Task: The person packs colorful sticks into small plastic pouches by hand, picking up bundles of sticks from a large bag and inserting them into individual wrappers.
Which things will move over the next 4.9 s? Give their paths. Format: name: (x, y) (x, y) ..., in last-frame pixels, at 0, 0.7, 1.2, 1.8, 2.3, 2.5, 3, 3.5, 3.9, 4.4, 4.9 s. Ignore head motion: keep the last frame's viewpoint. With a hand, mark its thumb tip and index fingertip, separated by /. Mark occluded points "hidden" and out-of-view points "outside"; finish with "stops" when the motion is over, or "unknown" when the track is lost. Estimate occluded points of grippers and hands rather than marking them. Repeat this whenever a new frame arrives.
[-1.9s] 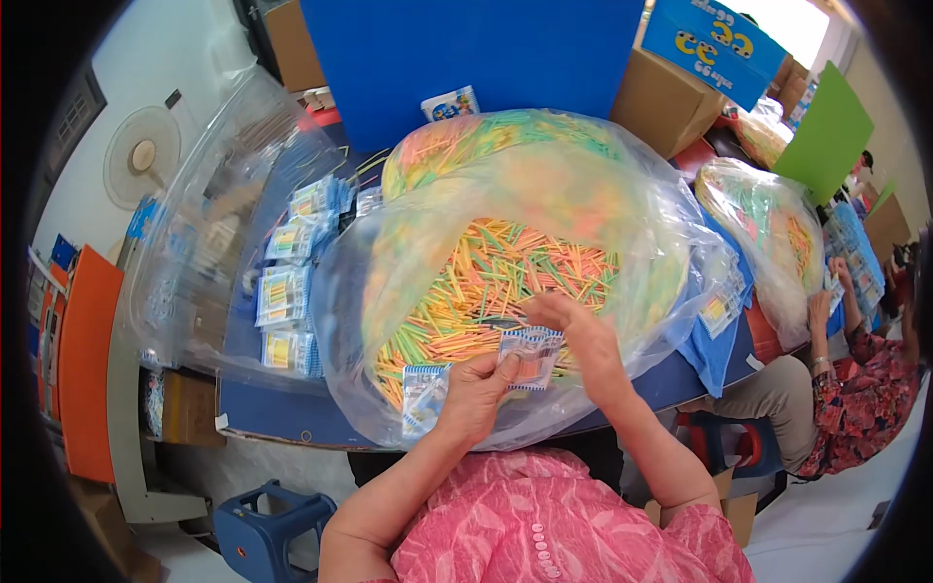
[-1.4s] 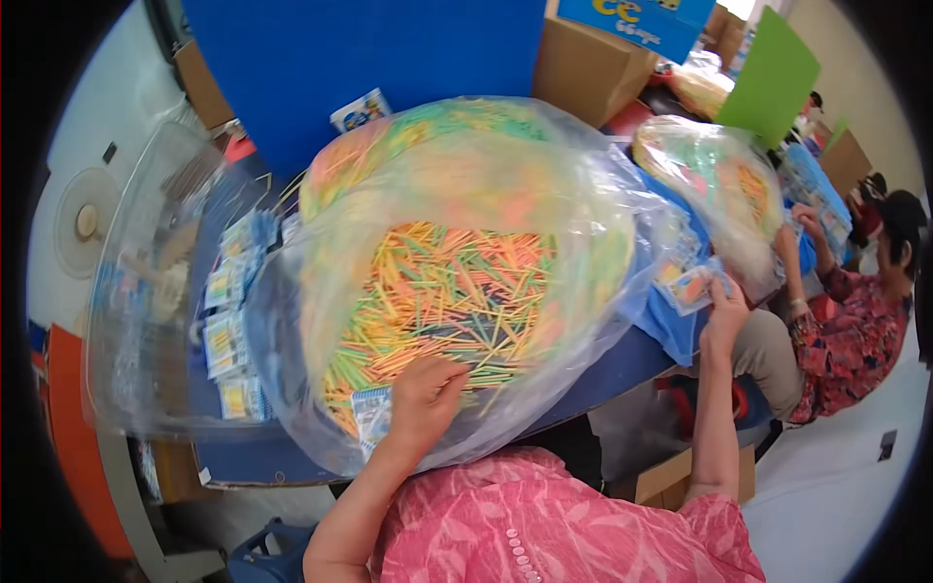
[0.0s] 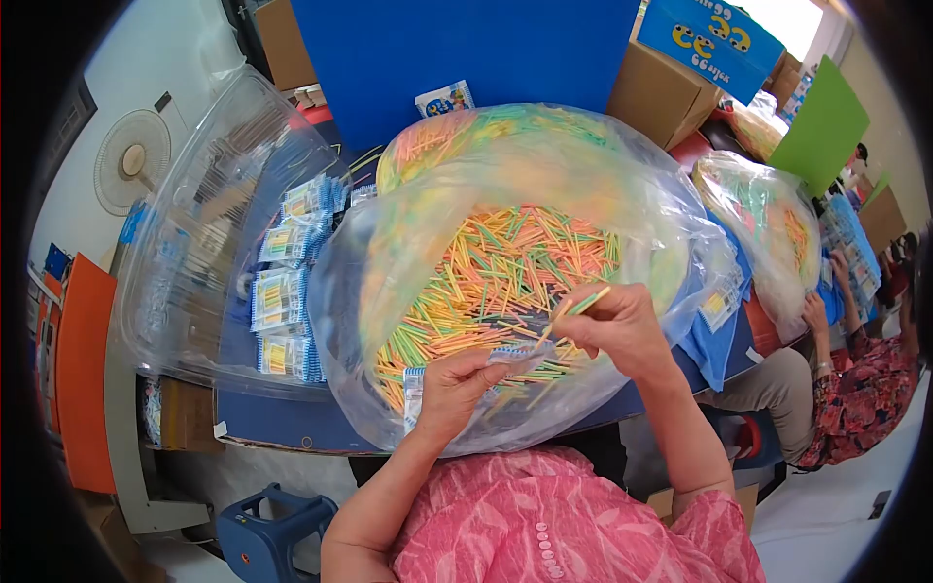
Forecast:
small clear pouch with blue edges: (516, 359) (525, 362) (531, 374) (559, 379) (721, 311) stops
bundle of yellow and green sticks: (577, 308) (590, 325) (564, 348) (678, 324) (719, 314) hidden hidden hidden hidden hidden hidden
left hand: (505, 371)/(509, 360) (518, 377)/(522, 368) (522, 387)/(523, 371) (535, 388)/(541, 379) (524, 362)/(526, 353) (486, 356)/(487, 348) (466, 367)/(465, 358) (458, 370)/(459, 360) (468, 354)/(469, 345) (470, 365)/(471, 356) (472, 362)/(473, 351)
right hand: (562, 324)/(562, 324) (572, 343)/(574, 336) (546, 367)/(549, 356) (575, 378)/(576, 363) (742, 302)/(745, 294) (733, 293)/(737, 285) (518, 252)/(538, 245) (537, 276)/(543, 273) (557, 283)/(565, 282) (552, 279)/(557, 276) (555, 269)/(557, 271)

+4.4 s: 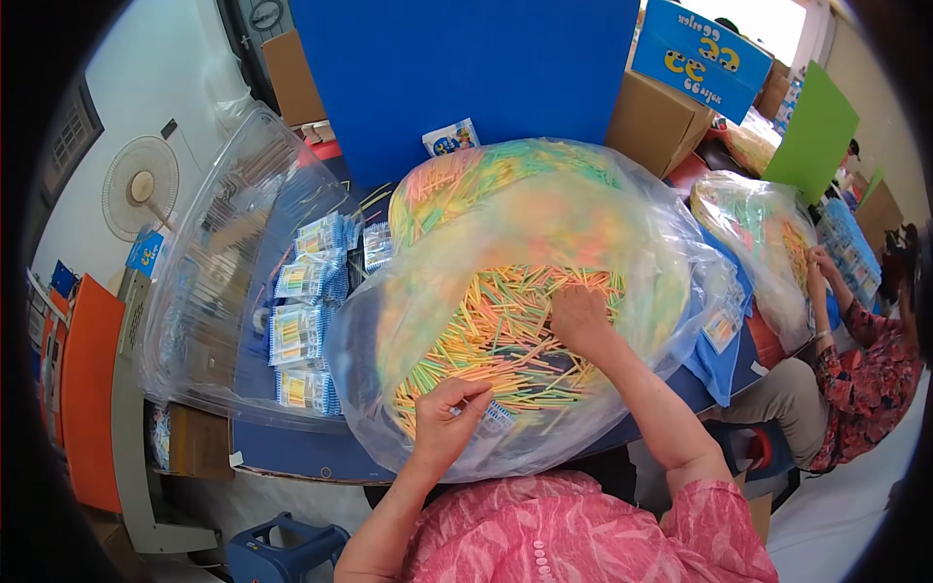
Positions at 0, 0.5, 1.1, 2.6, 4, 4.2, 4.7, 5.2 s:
stack of empty blue-edged pouches: (493, 421) (493, 421) (493, 421) (493, 421) (458, 422) (457, 421) (460, 422) (472, 451)
bundle of mixed-color sticks: hidden (568, 292) (568, 311) (591, 288) (482, 401) (485, 395) (490, 391) (492, 418)
right hand: (561, 310)/(566, 307) (564, 301)/(566, 303) (561, 318)/(583, 319) (596, 259)/(588, 296) (477, 420)/(485, 394) (476, 419)/(474, 391) (469, 405)/(470, 397) (488, 438)/(494, 413)

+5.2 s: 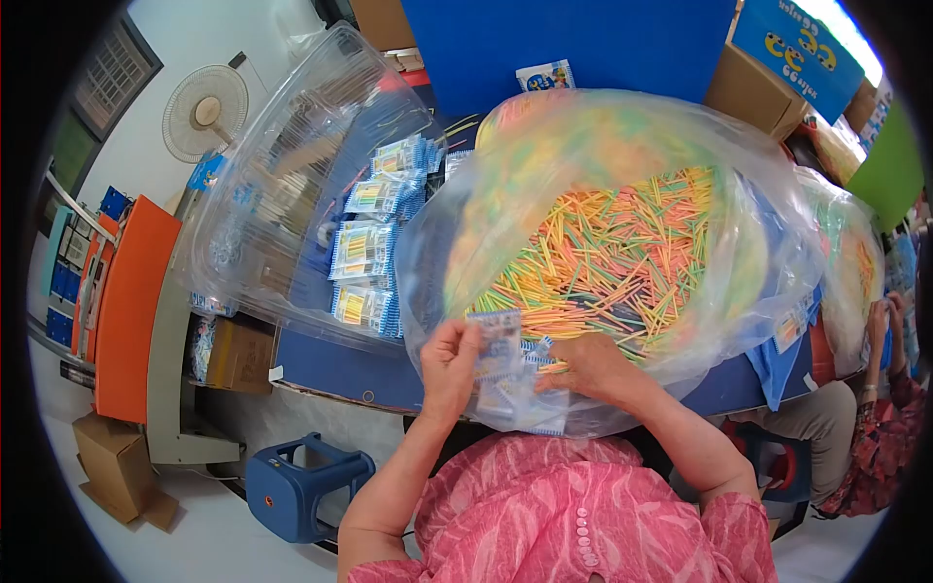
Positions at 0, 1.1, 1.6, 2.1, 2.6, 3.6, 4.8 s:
small clear pouch with blue edges: (494, 341) (561, 337) (571, 343) (580, 346) (587, 343) (604, 332) (697, 346)
stack of empty blue-edged pouches: (528, 396) (500, 369) stops
bundle of mixed-color sticks: (554, 366) (639, 297) (660, 286) (618, 319) (608, 330) hidden hidden
left hand: (484, 332)/(487, 340) (552, 337)/(561, 334) (563, 357)/(568, 348) (569, 361)/(568, 351) (587, 357)/(586, 353) (604, 343)/(613, 338) (656, 346)/(658, 348)
right hand: (546, 386)/(557, 361) (619, 288)/(621, 314) (669, 243)/(652, 296) (644, 246)/(622, 296) (620, 263)/(600, 317) (623, 309)/(597, 288) (724, 354)/(730, 334)

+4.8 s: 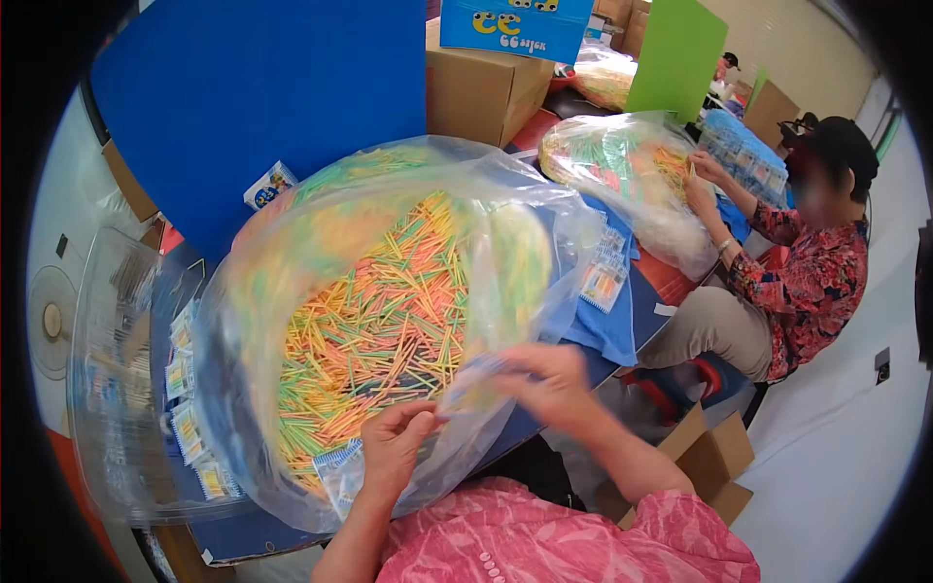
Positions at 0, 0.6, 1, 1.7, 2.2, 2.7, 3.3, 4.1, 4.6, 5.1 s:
small clear pouch with blue edges: (469, 386) (599, 290) stops
small clear pouch with blue edges: hidden hidden hidden hidden hidden hidden hidden hidden (364, 452) (344, 460)
stack of empty blue-edged pouches: (340, 475) (340, 475) (340, 475) (340, 475) (340, 475) (370, 469) (367, 471) (353, 476) (352, 470) (276, 481)
bundle of yellow sticks: hidden hidden hidden hidden hidden hidden (380, 386) (405, 391) (413, 394) (409, 401)
large clear bag of colorful sticks: (391, 318) (391, 318) (391, 318) (399, 315) (401, 319) (385, 332) (362, 344) stops
left hand: (426, 409)/(434, 408) (409, 424)/(409, 419) (386, 444)/(387, 441) (350, 409)/(351, 393) (344, 418)/(345, 409) (348, 473)/(338, 459) (354, 472)/(338, 482) (371, 494)/(342, 495) (374, 464)/(338, 451) (333, 455)/(324, 451)
right hand: (495, 384)/(493, 361) (443, 339)/(449, 325) (395, 361)/(386, 335) (432, 206)/(426, 194) (433, 204)/(427, 193) (428, 193)/(418, 185) (378, 391)/(375, 390) (407, 390)/(405, 386) (414, 392)/(414, 389) (407, 399)/(406, 397)

